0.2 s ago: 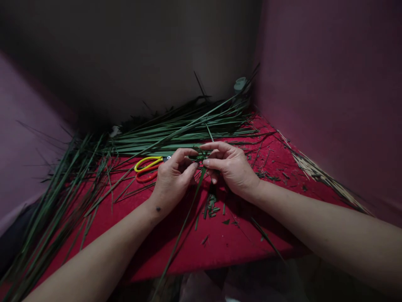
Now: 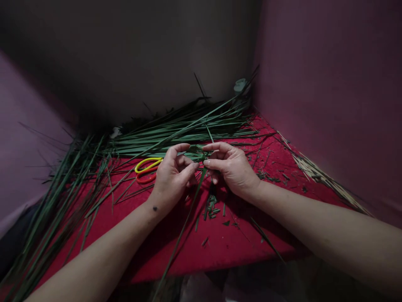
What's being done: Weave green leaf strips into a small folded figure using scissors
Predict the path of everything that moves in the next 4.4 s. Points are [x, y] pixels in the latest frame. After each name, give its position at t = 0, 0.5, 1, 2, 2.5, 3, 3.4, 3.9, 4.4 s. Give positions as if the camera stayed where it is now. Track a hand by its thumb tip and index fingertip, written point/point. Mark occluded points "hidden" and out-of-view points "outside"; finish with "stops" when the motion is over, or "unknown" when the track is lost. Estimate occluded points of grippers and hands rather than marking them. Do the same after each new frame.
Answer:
left hand: [203, 165]/[193, 149] [191, 153]/[192, 156] [189, 154]/[189, 155] [201, 172]/[199, 165] [201, 170]/[198, 164] [198, 167]/[197, 163] [172, 152]/[172, 149] [162, 148]/[163, 146] [183, 155]/[180, 158]
right hand: [206, 163]/[205, 151] [203, 167]/[200, 155] [202, 170]/[201, 157] [204, 168]/[204, 155] [203, 168]/[202, 157] stops

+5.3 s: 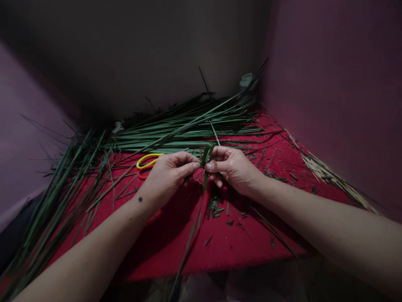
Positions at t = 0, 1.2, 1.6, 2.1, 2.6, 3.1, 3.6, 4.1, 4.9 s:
woven green leaf figure with trailing strips: [206, 159] [209, 161] [203, 166] [201, 168] [200, 169] [198, 170] [197, 168] [200, 167] [212, 154]
left hand: [203, 165]/[200, 170] [210, 165]/[204, 163] [200, 159]/[194, 161] [198, 164]/[194, 168] [198, 161]/[191, 164] [194, 162]/[191, 165] [187, 167]/[189, 162] [201, 172]/[198, 171] [201, 172]/[196, 176]
right hand: [207, 168]/[207, 158] [207, 172]/[210, 163] [204, 175]/[209, 167] [203, 176]/[207, 167] [204, 176]/[205, 166] [204, 177]/[199, 173] [205, 175]/[203, 170] [205, 174]/[195, 156] [213, 153]/[214, 144]

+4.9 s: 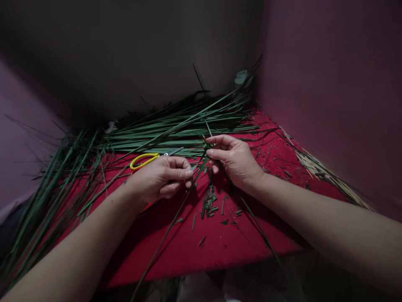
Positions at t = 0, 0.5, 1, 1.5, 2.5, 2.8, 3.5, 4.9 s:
woven green leaf figure with trailing strips: [205, 153] [203, 155] [202, 158] [198, 162] [197, 165] stops
left hand: [195, 172]/[189, 176] [199, 165]/[198, 160] [196, 167]/[195, 169] [199, 162]/[198, 160] [198, 165]/[195, 173] [198, 169]/[194, 173] [200, 169]/[194, 175] [198, 170]/[192, 178]
right hand: [207, 152]/[208, 143] [206, 155]/[206, 146] [203, 158]/[200, 141] [198, 163]/[196, 151] [192, 168]/[198, 167] [193, 164]/[201, 166] [194, 165]/[204, 167] [197, 166]/[202, 167]

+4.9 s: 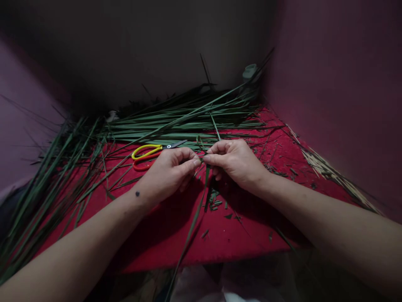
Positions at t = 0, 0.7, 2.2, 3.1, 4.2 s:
woven green leaf figure with trailing strips: [205, 158] [207, 156] [208, 157] [202, 169] [201, 188]
left hand: [203, 162]/[196, 170] [206, 162]/[197, 170] [204, 162]/[201, 170] [196, 157]/[199, 159] [192, 162]/[193, 174]
right hand: [202, 157]/[208, 159] [205, 154]/[210, 161] [205, 154]/[210, 153] [206, 175]/[209, 166] [205, 195]/[208, 191]

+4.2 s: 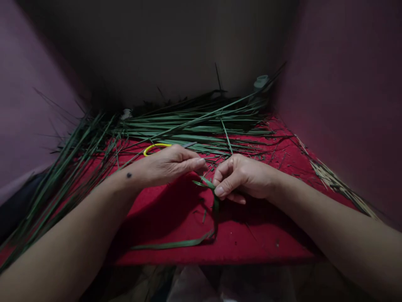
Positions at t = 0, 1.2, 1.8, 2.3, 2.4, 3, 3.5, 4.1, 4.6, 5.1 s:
woven green leaf figure with trailing strips: [212, 189] [221, 160] [223, 156] [220, 168] [219, 168] [215, 178] [213, 164] [210, 166] [213, 162] [222, 142]
left hand: [206, 163]/[204, 174] [183, 133]/[182, 139] [171, 151]/[171, 145] [204, 150]/[205, 147] [206, 154]/[207, 148] [210, 165]/[210, 160] [208, 159]/[206, 156] [211, 162]/[209, 163] [208, 164]/[209, 170] [195, 161]/[213, 143]
right hand: [217, 195]/[219, 192] [223, 159]/[226, 157] [225, 161]/[227, 158] [224, 176]/[224, 171] [223, 176]/[224, 171] [220, 184]/[219, 180] [216, 166]/[219, 163] [213, 167]/[218, 166] [215, 164]/[219, 165] [226, 144]/[230, 145]

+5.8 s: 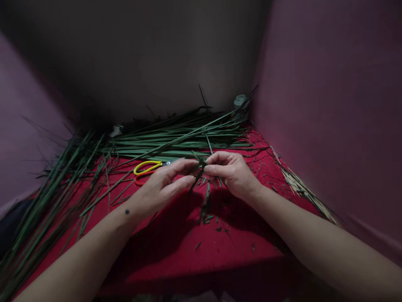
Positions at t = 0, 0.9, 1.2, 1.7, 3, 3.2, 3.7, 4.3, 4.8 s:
woven green leaf figure with trailing strips: [202, 164] [195, 179] [195, 179] [196, 177] [197, 179] [196, 178] [195, 181] [199, 179] [200, 181]
left hand: [194, 178]/[200, 167] [196, 177]/[198, 173] [194, 178]/[193, 179] [197, 182]/[199, 178] [196, 182]/[197, 183] [196, 184]/[197, 181] [196, 181]/[194, 190] [199, 180]/[194, 190] [201, 183]/[192, 193]
right hand: [205, 170]/[207, 167] [196, 183]/[203, 180] [196, 184]/[202, 179] [199, 179]/[202, 174] [198, 181]/[192, 165] [198, 180]/[193, 168] [195, 180]/[201, 182] [198, 173]/[203, 177] [195, 176]/[206, 180]

